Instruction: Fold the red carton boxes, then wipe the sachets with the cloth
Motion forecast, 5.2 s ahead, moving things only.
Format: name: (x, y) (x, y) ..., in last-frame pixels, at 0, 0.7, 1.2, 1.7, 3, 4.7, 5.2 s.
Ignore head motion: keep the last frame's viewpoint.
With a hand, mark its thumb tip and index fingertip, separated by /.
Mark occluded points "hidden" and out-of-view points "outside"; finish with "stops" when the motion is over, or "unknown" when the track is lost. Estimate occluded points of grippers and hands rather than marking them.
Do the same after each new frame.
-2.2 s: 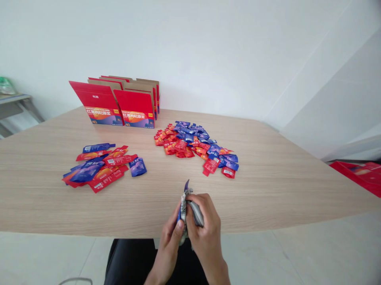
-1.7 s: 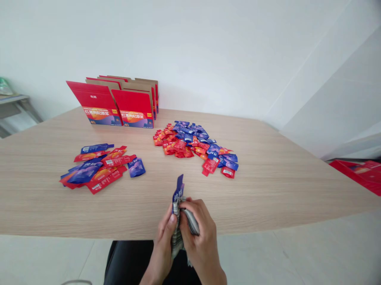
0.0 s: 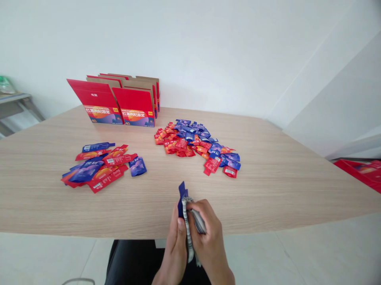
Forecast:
grey striped cloth: (192, 223) (182, 238) (211, 214) (222, 185) (224, 196) (162, 223) (159, 228)
blue sachet: (182, 203) (170, 194) (93, 155) (99, 160) (87, 172) stops
red sachet: (212, 165) (212, 165) (212, 165) (210, 164) (203, 174) (163, 196) (155, 206)
left hand: (179, 215)/(184, 203) (168, 199)/(174, 189) (103, 154)/(106, 156) (106, 155)/(101, 151) (175, 197)/(188, 181) (157, 209)/(169, 204) (149, 204)/(166, 195)
right hand: (191, 213)/(183, 211) (182, 220)/(173, 221) (213, 198)/(209, 198) (215, 169)/(218, 169) (204, 174)/(205, 178) (164, 212)/(158, 202) (164, 216)/(156, 208)

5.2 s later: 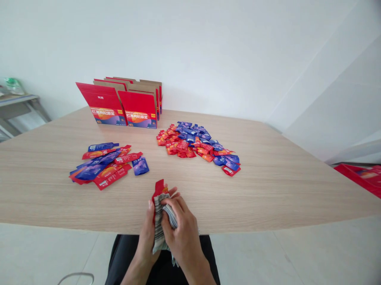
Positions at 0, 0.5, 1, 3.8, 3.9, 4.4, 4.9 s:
grey striped cloth: (162, 222) (168, 228) (163, 233) (165, 232) (170, 231) (193, 218) (191, 215)
red sachet: (158, 201) (157, 208) (155, 207) (149, 217) (142, 212) (102, 154) (86, 156)
left hand: (153, 200)/(169, 193) (150, 198)/(165, 189) (145, 201)/(160, 192) (142, 219)/(152, 205) (135, 214)/(143, 199) (111, 152)/(109, 151) (113, 146)/(111, 150)
right hand: (167, 211)/(159, 203) (171, 219)/(161, 209) (167, 225)/(158, 217) (171, 226)/(162, 220) (175, 224)/(166, 219) (195, 209)/(189, 204) (193, 205)/(187, 202)

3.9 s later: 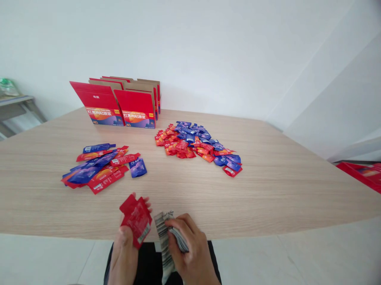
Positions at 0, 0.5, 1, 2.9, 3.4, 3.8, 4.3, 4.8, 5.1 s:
grey striped cloth: (168, 240) (193, 224) (191, 220) (204, 162) (216, 212) (228, 237) (196, 198) (173, 219) (187, 212)
red sachet: (137, 219) (95, 156) (78, 158) (80, 163) stops
red sachet: hidden hidden hidden (196, 145) (183, 207) (190, 248) (173, 210) stops
left hand: (130, 222)/(140, 204) (106, 154)/(104, 152) (108, 147)/(106, 151) (176, 223)/(176, 233) (168, 201)/(175, 191) unknown
right hand: (174, 231)/(164, 226) (195, 214)/(189, 209) (193, 210)/(186, 206) (195, 143)/(197, 142) (192, 203)/(195, 207) (198, 235)/(198, 242) (208, 180)/(198, 182) (174, 214)/(168, 207) (187, 207)/(182, 203)

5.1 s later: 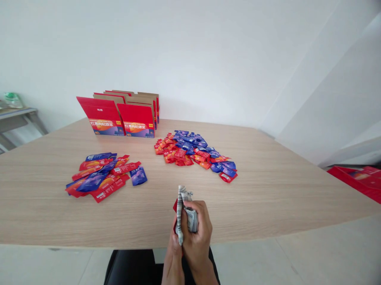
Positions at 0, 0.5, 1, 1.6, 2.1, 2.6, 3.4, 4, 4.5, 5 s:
grey striped cloth: (186, 215) (180, 221) (169, 237) (183, 225) (180, 223) (184, 217) (166, 244) (182, 238) (218, 201) (219, 168)
red sachet: (176, 215) (168, 216) (155, 214) (175, 215) (169, 221) (176, 228) (150, 217) (93, 162) (99, 166) (96, 169)
left hand: (172, 232)/(178, 219) (164, 229)/(173, 219) (145, 210)/(157, 207) (171, 220)/(178, 211) (164, 225)/(179, 210) (175, 236)/(186, 220) (145, 206)/(158, 195) (106, 161)/(86, 166) (99, 168)/(100, 162) (164, 216)/(170, 219)
right hand: (186, 210)/(182, 206) (181, 219)/(174, 216) (176, 232)/(166, 229) (182, 219)/(177, 217) (179, 218)/(174, 217) (183, 209)/(179, 207) (165, 241)/(158, 241) (181, 227)/(175, 226) (213, 180)/(213, 189) (198, 164)/(200, 159)

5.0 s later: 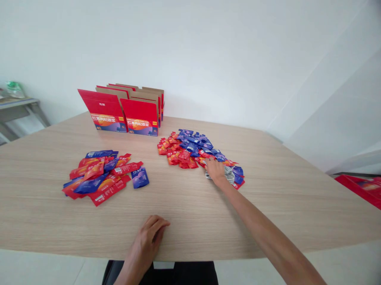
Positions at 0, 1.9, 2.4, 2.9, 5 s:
grey striped cloth: (225, 173) (188, 231) (174, 250) (169, 258) (168, 259)
red sachet: (205, 162) (185, 273) (169, 229) hidden (160, 234)
left hand: (165, 225)/(172, 228) (176, 249)/(185, 239) (157, 227)/(178, 215) unknown
right hand: (203, 167)/(205, 162) (190, 227)/(184, 218) (178, 246)/(170, 240) (176, 260)/(166, 251) (170, 260)/(160, 256)

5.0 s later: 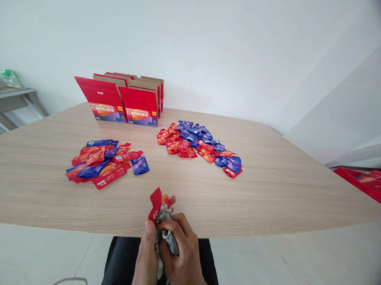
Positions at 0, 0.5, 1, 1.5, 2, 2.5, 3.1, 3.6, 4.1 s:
grey striped cloth: (166, 234) (168, 238) (177, 228) (197, 226) (214, 218) (214, 213) (215, 214) (216, 214) (208, 216)
red sachet: (158, 210) (160, 207) (167, 214) (112, 149) (94, 151) (98, 148) stops
red sachet: hidden hidden hidden hidden hidden hidden (174, 142) (177, 160) (193, 231)
left hand: (151, 218)/(166, 210) (154, 216)/(169, 207) (157, 224)/(170, 216) (120, 149)/(113, 142) (119, 152)/(114, 149) (170, 154)/(170, 148) (182, 150)/(177, 144) (181, 167)/(179, 164) (188, 250)/(190, 220)
right hand: (168, 234)/(158, 230) (171, 236)/(161, 231) (179, 226)/(169, 224) (198, 215)/(192, 214) (216, 206)/(211, 205) (217, 201)/(212, 200) (218, 203)/(213, 201) (220, 202)/(215, 202) (207, 205)/(203, 201)

